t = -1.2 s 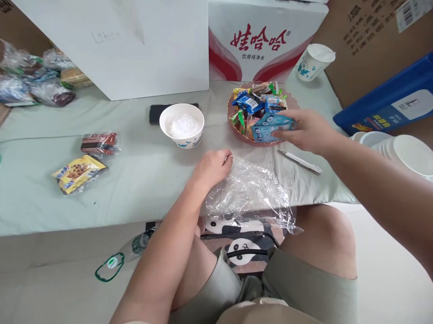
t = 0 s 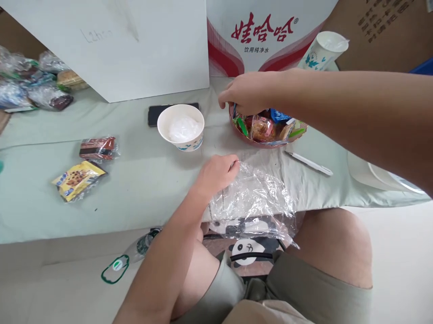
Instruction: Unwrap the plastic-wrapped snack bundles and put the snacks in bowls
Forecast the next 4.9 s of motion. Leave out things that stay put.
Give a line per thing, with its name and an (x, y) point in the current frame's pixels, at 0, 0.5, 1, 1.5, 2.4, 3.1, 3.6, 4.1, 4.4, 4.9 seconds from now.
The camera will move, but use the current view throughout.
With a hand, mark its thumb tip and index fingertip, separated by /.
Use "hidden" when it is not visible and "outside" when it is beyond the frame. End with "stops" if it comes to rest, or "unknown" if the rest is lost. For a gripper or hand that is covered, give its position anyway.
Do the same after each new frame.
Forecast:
clear plastic wrap sheet: (253, 200) (242, 195) (251, 188) (249, 187) (262, 187) (279, 181) (270, 164) (279, 166) (270, 165) (260, 171)
left hand: (235, 162)/(236, 171) (235, 159)/(235, 166) (224, 153)/(224, 157) (224, 152)/(224, 157) (233, 152)/(231, 156) (244, 163)/(233, 162) (234, 156)/(226, 152) (221, 148)/(214, 154) (225, 148)/(219, 148) (227, 160)/(220, 141)
right hand: (242, 102)/(224, 103) (265, 197)/(264, 170) (297, 173)/(288, 174) (293, 177)/(287, 176) (308, 161)/(309, 164) (342, 158)/(342, 157) (314, 162)/(306, 160) (331, 171)/(330, 173) (305, 170)/(312, 150) (296, 194)/(304, 147)

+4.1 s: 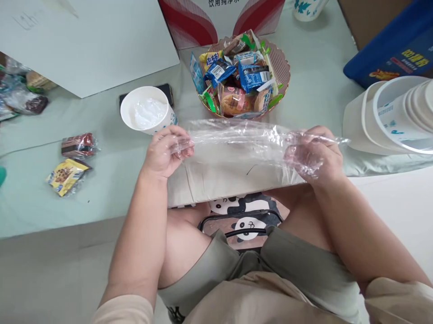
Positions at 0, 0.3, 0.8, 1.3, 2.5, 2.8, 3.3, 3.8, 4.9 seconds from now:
clear plastic wrap sheet: (247, 144) (241, 144) (233, 151) (239, 145) (222, 168) (213, 167) (229, 154) (222, 154) (221, 168)
left hand: (184, 132)/(181, 139) (186, 131)/(186, 132) (194, 143)/(189, 124) (191, 143)/(188, 121) (189, 157)/(200, 133) (190, 152)/(194, 123) (231, 154)/(231, 151) (219, 155)/(219, 151) (195, 158)/(208, 152)
right hand: (300, 142)/(304, 144) (279, 145)/(290, 121) (272, 172)/(284, 119) (284, 150)/(294, 119) (244, 156)/(240, 142) (225, 165)/(225, 161) (236, 159)/(240, 153) (240, 152)/(233, 146) (236, 157)/(239, 128)

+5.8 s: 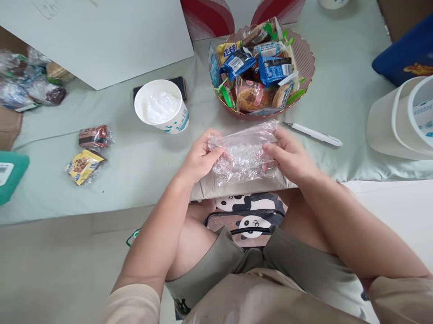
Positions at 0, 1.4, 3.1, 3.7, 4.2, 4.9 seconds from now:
red-brown snack packet: (94, 137) (94, 137) (84, 149) (184, 161) (231, 149) (237, 141)
clear plastic wrap sheet: (98, 138) (98, 138) (87, 149) (185, 157) (235, 150) (239, 141)
white utility knife: (315, 134) (315, 134) (315, 134) (310, 132) (306, 131) (256, 212)
left hand: (230, 148)/(222, 146) (243, 158)/(240, 152) (131, 137)/(113, 155) (148, 131)/(153, 143) (234, 152)/(230, 134) (233, 144)/(232, 128)
right hand: (254, 149)/(258, 141) (250, 153)/(247, 149) (101, 153)/(92, 144) (178, 154)/(179, 136) (294, 139)/(296, 129) (250, 164)/(261, 164)

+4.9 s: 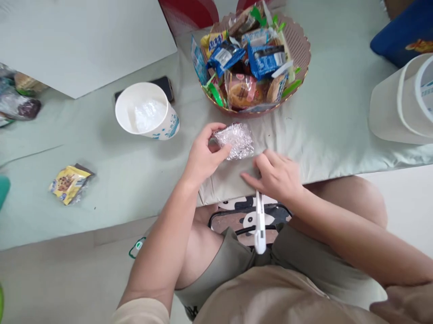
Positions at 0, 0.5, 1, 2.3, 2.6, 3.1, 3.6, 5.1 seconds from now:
red-brown snack packet: (233, 141) (231, 141) (227, 139) (226, 140) (230, 145) (218, 132) (218, 140) (228, 141)
clear plastic wrap sheet: (236, 141) (233, 141) (228, 139) (228, 140) (233, 145) (221, 131) (221, 140) (230, 140)
white utility knife: (260, 214) (264, 211) (264, 211) (267, 142) (261, 146) (250, 143) (291, 151) (288, 140)
left hand: (230, 145)/(227, 128) (229, 146)/(225, 129) (275, 216)/(255, 233) (219, 141)/(213, 147) (229, 150)/(217, 148) (217, 135)/(201, 128) (217, 142)/(203, 139) (229, 154)/(228, 146)
right hand: (249, 165)/(261, 163) (243, 168)/(255, 169) (243, 168)/(254, 169) (271, 151)/(273, 151) (262, 156)/(264, 150) (263, 160)/(250, 149) (302, 166)/(294, 159) (299, 159)/(284, 149)

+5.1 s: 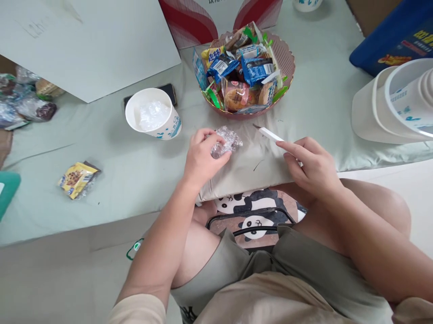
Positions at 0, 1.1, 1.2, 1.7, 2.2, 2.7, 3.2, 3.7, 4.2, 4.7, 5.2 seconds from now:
red-brown snack packet: (225, 142) (235, 157) (238, 158) (242, 159) (240, 159) (242, 162) (240, 158) (234, 148) (235, 154) (238, 152) (224, 47)
clear plastic wrap sheet: (227, 141) (224, 156) (225, 157) (244, 159) (230, 168) (250, 168) (248, 169) (234, 172) (237, 183) (239, 198) (248, 193)
white utility knife: (277, 140) (308, 126) stops
left hand: (225, 153)/(224, 146) (202, 150)/(198, 146) (211, 152)/(207, 140) (206, 146)/(205, 149) (204, 192)/(204, 197) (228, 180)/(231, 165) (225, 174)/(230, 166) (218, 148)/(216, 153) (220, 157)/(215, 157) (204, 145)/(203, 151) (212, 141)/(212, 146)
right hand: (288, 156)/(274, 147) (251, 161)/(242, 159) (252, 163)/(237, 155) (295, 147)/(285, 154) (261, 171)/(260, 175) (267, 175)/(258, 165) (268, 176)/(251, 158) (272, 173)/(262, 144) (260, 158)/(251, 147) (236, 166)/(224, 142) (215, 52)/(215, 40)

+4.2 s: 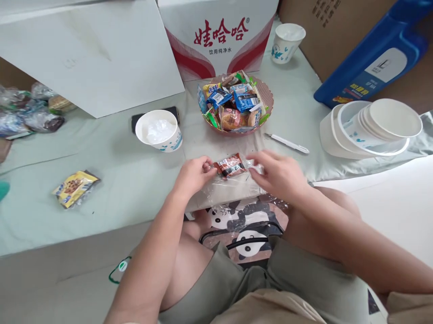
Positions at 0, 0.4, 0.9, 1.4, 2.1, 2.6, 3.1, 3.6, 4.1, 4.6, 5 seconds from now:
red-brown snack packet: (230, 166) (232, 163) (221, 85) (212, 103) stops
clear plastic wrap sheet: (231, 191) (233, 204) (242, 199) (224, 193) (224, 188) (228, 181) (227, 169) (239, 162) (240, 160) (246, 169) (239, 163)
left hand: (217, 168)/(212, 168) (204, 157)/(203, 162) (210, 153)/(210, 158) (205, 155)/(205, 159) (201, 155)/(200, 157) (200, 147)/(195, 150) (200, 143)/(194, 148) (207, 151)/(205, 152) (203, 154)/(200, 154) (200, 138)/(204, 152) (206, 140)/(200, 150)
right hand: (251, 168)/(243, 159) (230, 176)/(220, 155) (215, 88)/(215, 80) (214, 119)/(211, 103) (243, 163)/(250, 164) (255, 146)/(260, 151) (258, 152)/(261, 152) (276, 135)/(280, 139) (277, 141)/(278, 142) (286, 146)/(282, 167) (274, 157)/(279, 137)

